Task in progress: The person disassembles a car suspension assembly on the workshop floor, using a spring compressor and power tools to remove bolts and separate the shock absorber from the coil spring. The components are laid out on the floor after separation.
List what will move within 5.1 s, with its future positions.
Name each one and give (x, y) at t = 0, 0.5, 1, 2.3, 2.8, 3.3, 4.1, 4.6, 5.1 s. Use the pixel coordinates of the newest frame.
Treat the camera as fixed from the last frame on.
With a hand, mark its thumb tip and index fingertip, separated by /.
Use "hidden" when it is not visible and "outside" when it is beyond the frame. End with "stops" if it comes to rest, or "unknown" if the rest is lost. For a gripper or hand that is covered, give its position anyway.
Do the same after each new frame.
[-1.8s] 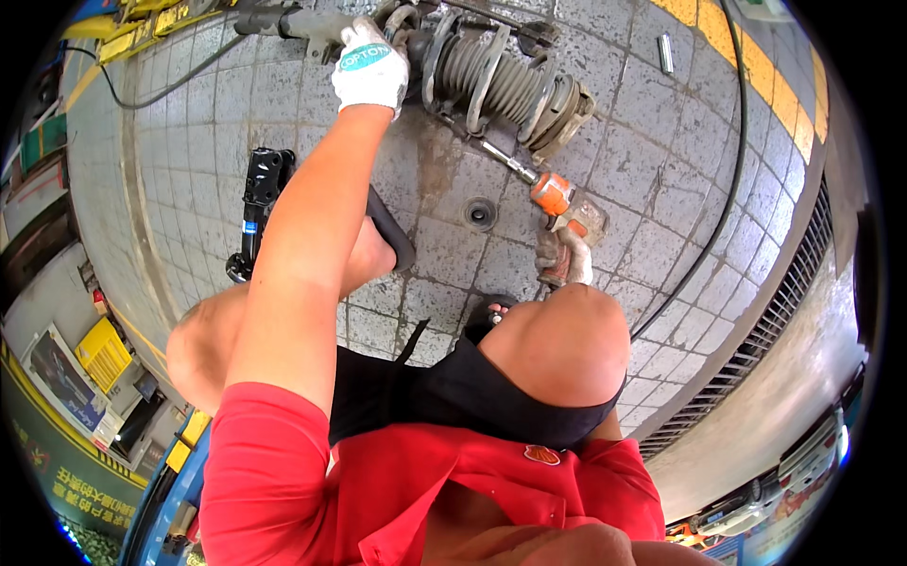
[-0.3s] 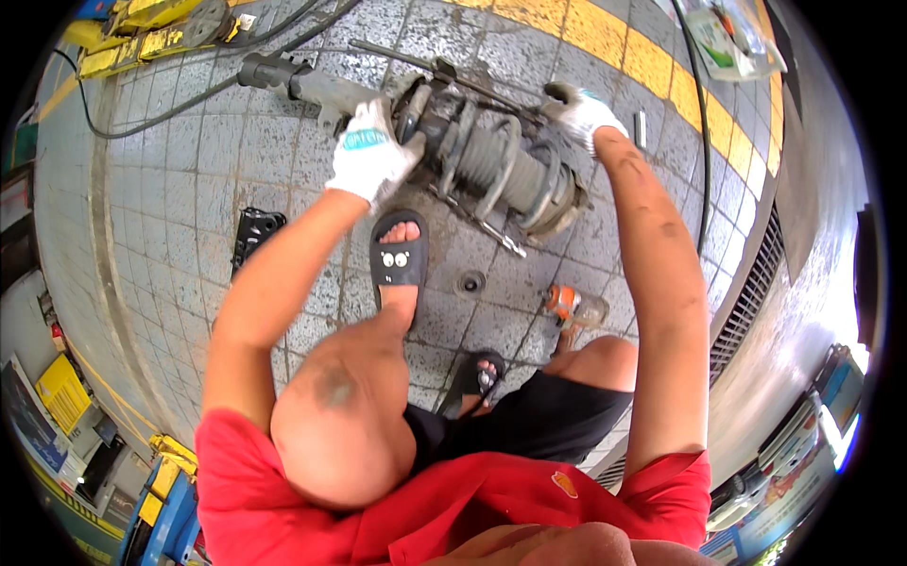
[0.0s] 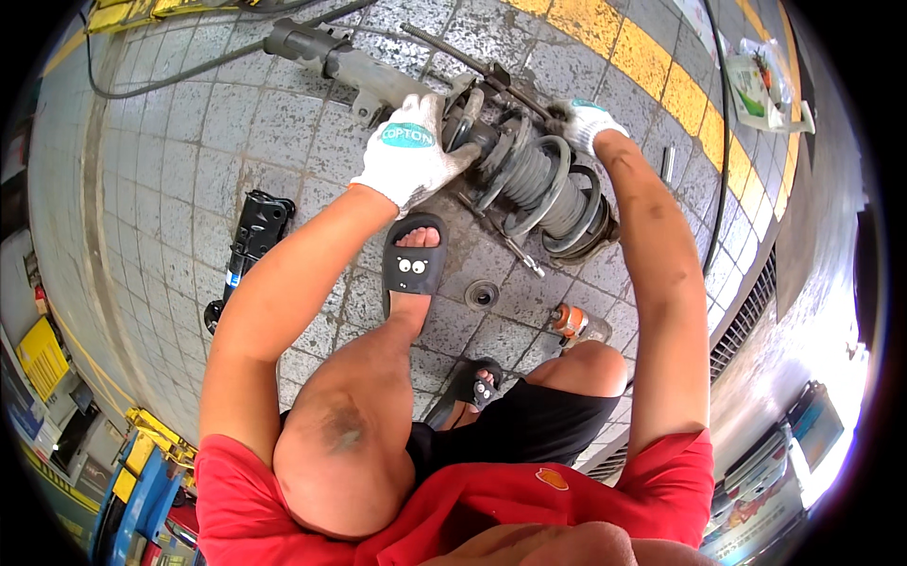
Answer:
suspension strut with coil spring: (489, 153) (500, 175) stops
threaded rod spring compressor: (499, 81) (482, 103) (516, 111) (533, 132) (532, 133) (517, 124) (454, 70) (499, 110) (515, 121)
dark gray cordless impact wrench: hidden hidden hidden hidden hidden hidden (536, 389) (522, 423) (577, 435)
left hand: (473, 152)/(435, 105) (466, 54)/(463, 26) (495, 96)/(489, 75) (505, 139)/(522, 104) (501, 128)/(529, 101) (495, 122)/(526, 111) (450, 87)/(478, 76) (489, 119)/(513, 107) (494, 130)/(522, 117)
right hand: (548, 125)/(551, 109) (568, 148)/(573, 133) (573, 177)/(575, 140) (582, 176)/(574, 153) (586, 165)/(580, 160) (649, 187)/(642, 174) (509, 410)/(529, 417) (506, 433)/(510, 427) (575, 420)/(573, 409)

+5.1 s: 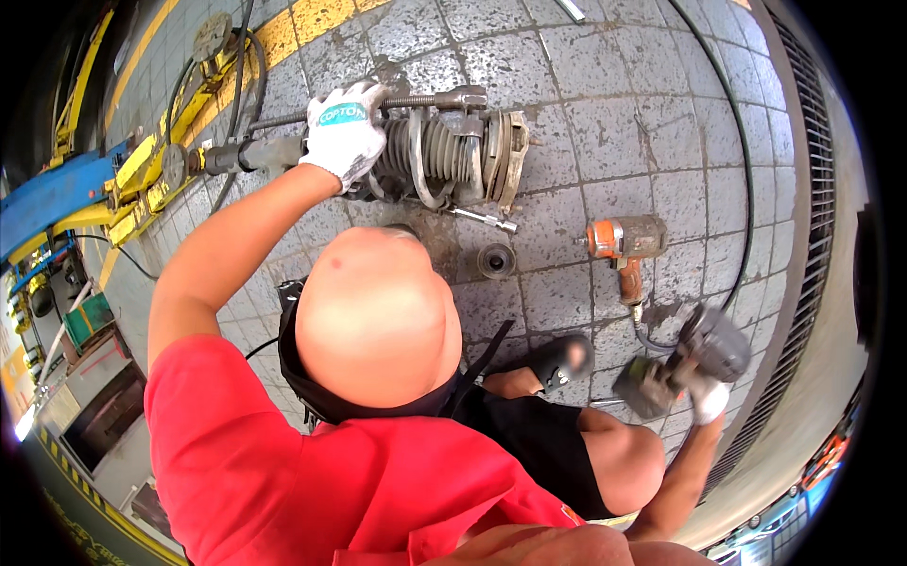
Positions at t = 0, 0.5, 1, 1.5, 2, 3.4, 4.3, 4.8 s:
threaded rod spring compressor: (380, 103) (389, 107) (396, 108) (397, 105) (389, 106) (388, 108) (383, 108) (357, 108)
dark gray cordless impact wrench: (686, 365) (551, 192) (537, 174) (603, 195) (611, 179) stops
chrome socket extension bar: (486, 219) (486, 219) (486, 219) (486, 219) (486, 219) (529, 124) (509, 118) (482, 112)
left hand: (368, 125)/(383, 96) (378, 120)/(392, 96) (387, 123)/(397, 100) (380, 120)/(394, 96) (372, 120)/(386, 96) (378, 122)/(389, 98) (374, 119)/(382, 100) (342, 148)/(340, 93)
right hand: (678, 346)/(675, 333) (569, 148)/(532, 161) (562, 142)/(529, 157) (613, 171)/(608, 193) (515, 249)/(508, 225) (556, 140)/(560, 131) (500, 123)/(501, 91) (480, 128)/(482, 93)

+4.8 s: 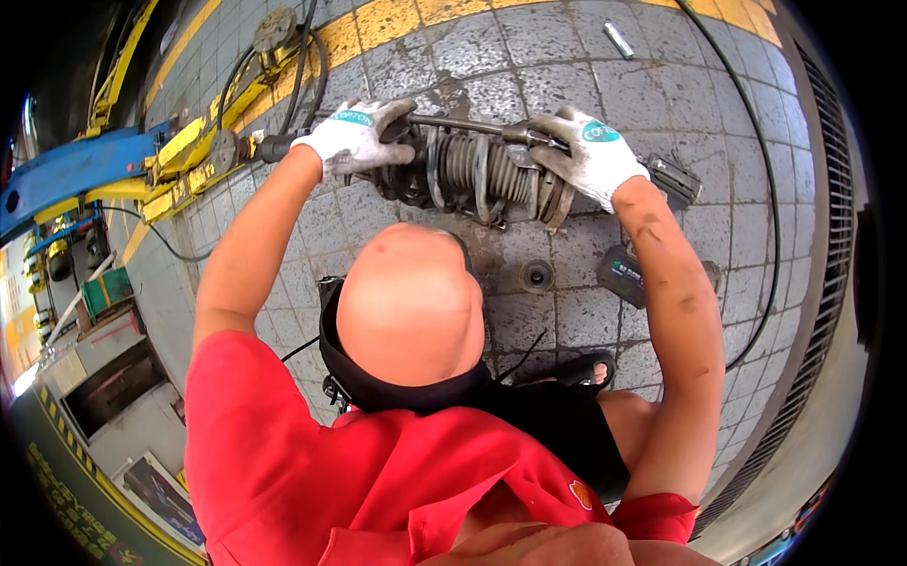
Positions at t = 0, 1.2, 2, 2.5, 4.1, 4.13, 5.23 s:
suspension strut with coil spring: (432, 167) (430, 159) (435, 172) (432, 182) (426, 188) (427, 186) (436, 181)
threaded rod spring compressor: (425, 120) (428, 123) (437, 127) (438, 141) (435, 133) stops
left hand: (407, 155)/(407, 103) (401, 160)/(389, 130) (395, 164)/(373, 130) (388, 169)/(373, 131) (406, 159)/(398, 133) (406, 159)/(398, 133) (400, 147)/(399, 124)
right hand: (538, 152)/(540, 119) (523, 143)/(524, 122) (523, 160)/(534, 143) (510, 187)/(517, 169) (531, 184)/(531, 169) (531, 184)/(531, 169) (520, 160)/(535, 156)

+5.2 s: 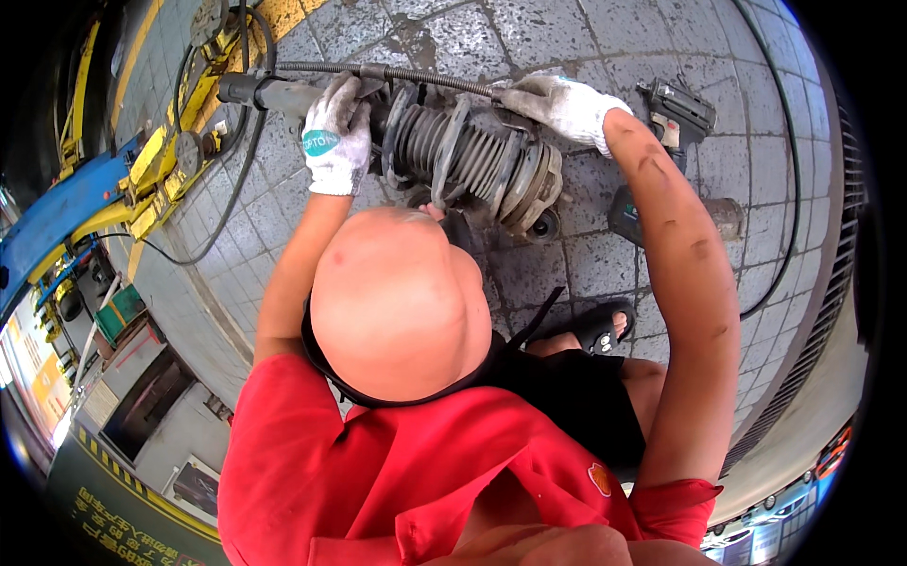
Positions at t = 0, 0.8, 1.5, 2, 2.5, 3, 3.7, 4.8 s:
suspension strut with coil spring: (404, 139) (419, 126) (415, 145) (418, 142) (400, 129) (411, 130) (426, 126) (427, 122)
threaded rod spring compressor: (404, 75) (431, 65) (424, 80) (424, 76) (423, 77) (429, 77) (446, 68) (440, 64)
dark gray cordless impact wrench: (669, 149) (669, 149) (669, 149) (669, 149) (669, 149) (669, 149) (671, 168) (607, 247)
chrome socket extension bar: hidden hidden hidden hidden (580, 183) (580, 183) (580, 183) (589, 157)
left hand: (364, 104)/(357, 80) (380, 80)/(376, 54) (375, 98)/(368, 65) (381, 93)/(373, 66) (488, 156)/(501, 91) (513, 192)/(525, 112) (527, 171)/(530, 103) (513, 157)/(521, 90)
right hand: (504, 99)/(522, 92) (515, 113)/(531, 96) (513, 156)/(524, 122) (518, 164)/(525, 126) (505, 161)/(517, 123) (530, 154)/(547, 110) (672, 138)/(677, 139) (605, 227)/(593, 217)

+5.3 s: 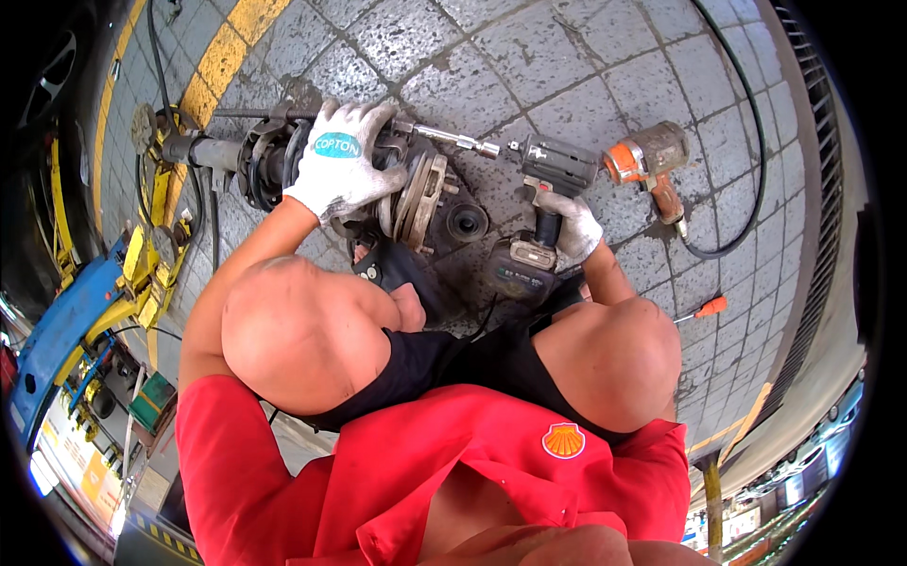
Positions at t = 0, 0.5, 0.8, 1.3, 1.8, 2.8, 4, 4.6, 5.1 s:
dark gray cordless impact wrench: (547, 219) (537, 226) (532, 229) (531, 227) (527, 223) (518, 221) (517, 221) (538, 226) (558, 246)
chrome socket extension bar: (459, 140) (457, 142) (463, 143) (457, 142) (451, 141) (446, 139) (445, 141) (477, 138) (429, 28)
left hand: (401, 170)/(389, 106) (399, 172)/(388, 106) (400, 173)/(392, 109) (405, 170)/(395, 110) (406, 171)/(396, 111) (398, 155)/(386, 101) (275, 144)/(260, 115) (267, 146)/(255, 118) (262, 152)/(245, 126)
right hand: (541, 193)/(531, 185) (529, 213)/(513, 192) (525, 220)/(506, 199) (525, 216)/(511, 193) (521, 210)/(504, 189) (511, 206)/(497, 189) (509, 202)/(494, 187) (529, 211)/(517, 195) (615, 236)/(617, 230)

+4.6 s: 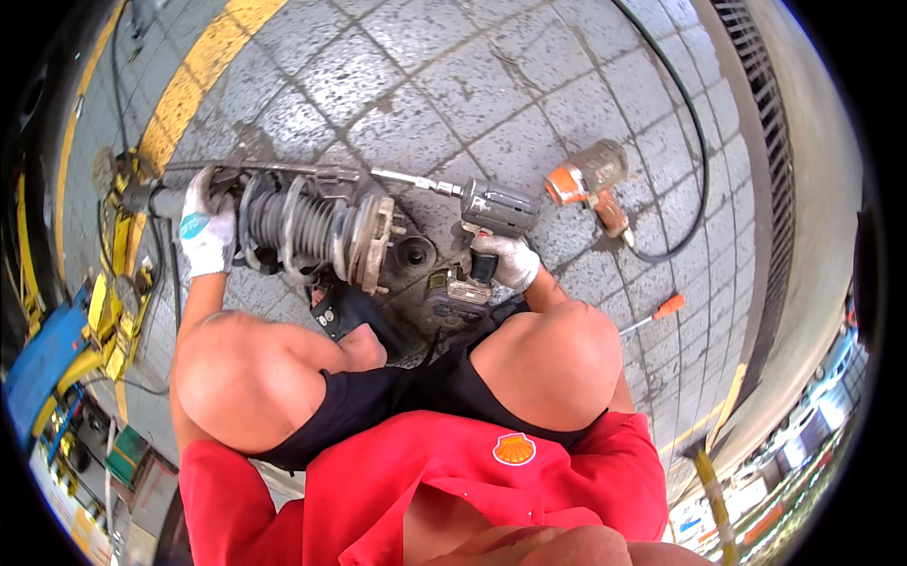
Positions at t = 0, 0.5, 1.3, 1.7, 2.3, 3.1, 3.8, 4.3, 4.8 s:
suspension strut with coil spring: (265, 222) (258, 221) (277, 225) (276, 232) (281, 224) (278, 221) (276, 206) (271, 209) (263, 187)
threaded rod spring compressor: (269, 167) (260, 171) (260, 165) (257, 172) (265, 162) (268, 164) (278, 145) (268, 150) (268, 129)
orange pneumatic impact wrench: (588, 175) (588, 175) (477, 39) (253, 109) (281, 84) (520, 74) (595, 125) stops
dark gray cordless impact wrench: (485, 255) (507, 272) stops
chrome socket extension bar: (418, 180) (369, 76) (369, 76) (369, 76) (369, 76) (369, 76) (407, 71) (367, 153) (369, 100)
left hand: (222, 195)/(209, 167) (217, 201)/(200, 175) (229, 196)/(219, 164) (233, 199)/(222, 169) (234, 193)/(225, 167) (226, 192)/(220, 163) (226, 163)/(224, 143) (225, 175)/(221, 152) (215, 173)/(204, 159)
right hand: (475, 241)/(462, 227) (561, 254)/(563, 248) (497, 100)/(523, 83) (302, 129)/(328, 101) (329, 114)/(356, 86) (554, 128)/(570, 105) (444, 83)/(443, 74) (402, 164)/(397, 153) (479, 129)/(498, 121)

